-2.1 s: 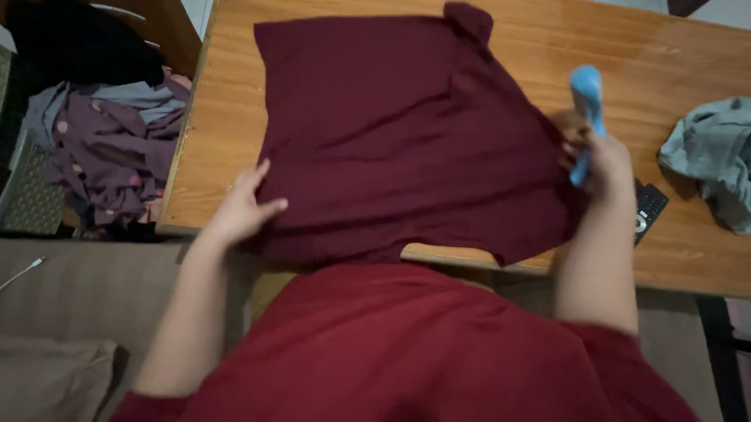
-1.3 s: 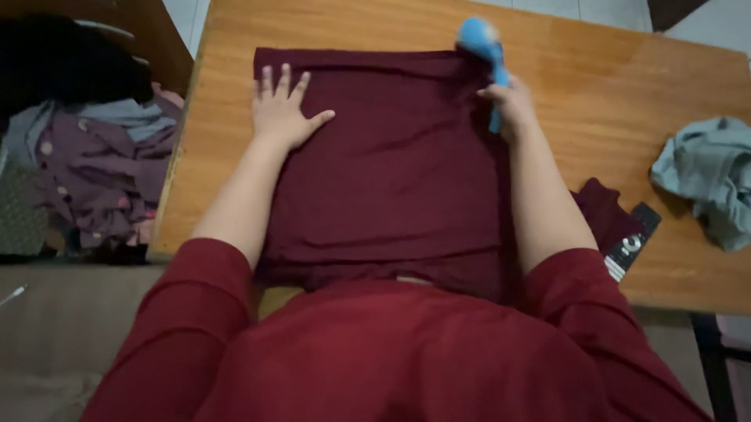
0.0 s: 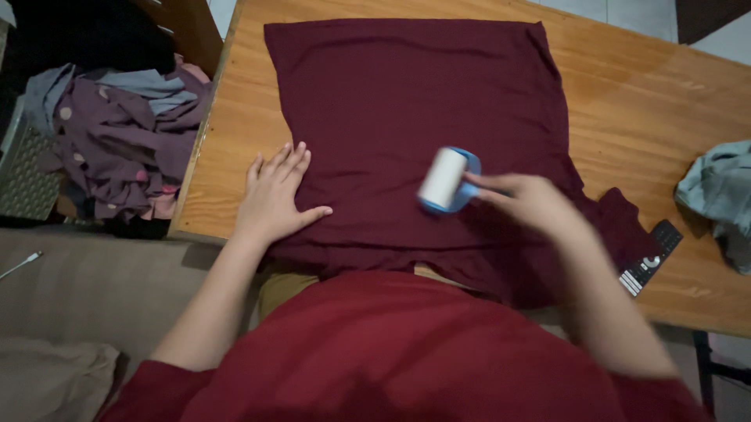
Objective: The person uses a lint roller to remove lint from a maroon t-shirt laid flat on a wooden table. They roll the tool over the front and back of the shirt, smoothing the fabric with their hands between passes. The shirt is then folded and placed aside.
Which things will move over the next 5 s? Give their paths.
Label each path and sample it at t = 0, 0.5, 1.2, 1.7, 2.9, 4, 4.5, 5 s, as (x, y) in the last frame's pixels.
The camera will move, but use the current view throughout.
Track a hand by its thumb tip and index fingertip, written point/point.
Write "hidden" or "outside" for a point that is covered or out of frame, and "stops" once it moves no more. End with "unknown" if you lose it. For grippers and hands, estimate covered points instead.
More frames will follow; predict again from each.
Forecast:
blue lint roller: (455, 182) (382, 132) (384, 108) (469, 147) (515, 183) (369, 165) (474, 133) (394, 156)
left hand: (331, 212)/(304, 151) (322, 213)/(290, 155) (308, 126)/(281, 84) (304, 119)/(287, 86) (300, 98)/(298, 83) (354, 171)/(348, 162) (461, 137)/(448, 132) (384, 163)/(368, 159)
right hand: (478, 194)/(470, 177) (403, 144)/(398, 126) (404, 119)/(402, 98) (489, 156)/(484, 141) (534, 203)/(539, 177) (565, 141)/(571, 124) (567, 141)/(575, 123) (547, 138)/(562, 119)

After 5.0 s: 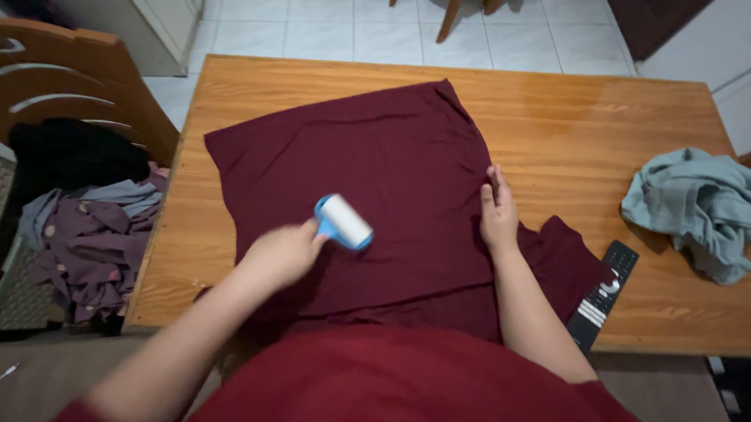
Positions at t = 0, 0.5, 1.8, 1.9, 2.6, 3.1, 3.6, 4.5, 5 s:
maroon t-shirt: (361, 217) (361, 217) (361, 217) (361, 217) (361, 217) (361, 217) (361, 217) (348, 159) (328, 190)
blue lint roller: (337, 225) (458, 128) (375, 168) (326, 222) (408, 235) (311, 308) (323, 284) (433, 162) (438, 303)
left hand: (326, 233)/(315, 231) (449, 130)/(436, 133) (359, 177)/(348, 178) (315, 230)/(304, 229) (407, 216)/(397, 213) (329, 276)/(322, 272) (357, 295)/(360, 265) (307, 204)/(289, 173) (217, 294)/(215, 283)
right hand: (485, 186)/(498, 166) (488, 189)/(506, 168) (497, 183)/(510, 164) (496, 182)/(507, 163) (468, 257)/(467, 266) (400, 287)/(397, 290) (369, 260)/(368, 255) (465, 180)/(471, 165) (482, 302)/(479, 285)

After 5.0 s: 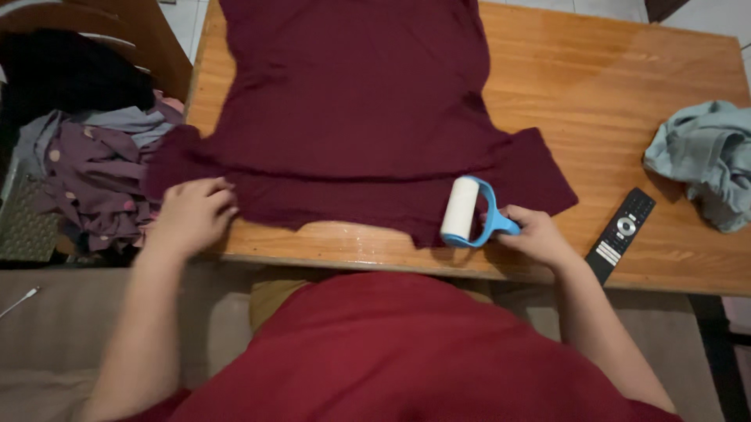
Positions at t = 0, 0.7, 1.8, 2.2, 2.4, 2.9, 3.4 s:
maroon t-shirt: (356, 111) (346, 106) (363, 116) (425, 192) (521, 190) (701, 95) hidden
blue lint roller: (476, 215) (527, 193) (625, 151) stops
left hand: (240, 212)/(237, 201) (358, 211)/(365, 178) (347, 135)/(336, 116) (375, 171)/(409, 157) (384, 152)/(401, 143) (377, 157)/(394, 158) (212, 164)/(231, 157)
right hand: (498, 233)/(496, 218) (536, 203)/(531, 192) (501, 175)/(555, 121) (455, 188)/(456, 154) (578, 175)/(593, 119) (670, 122)/(704, 83) (431, 145)/(420, 122)

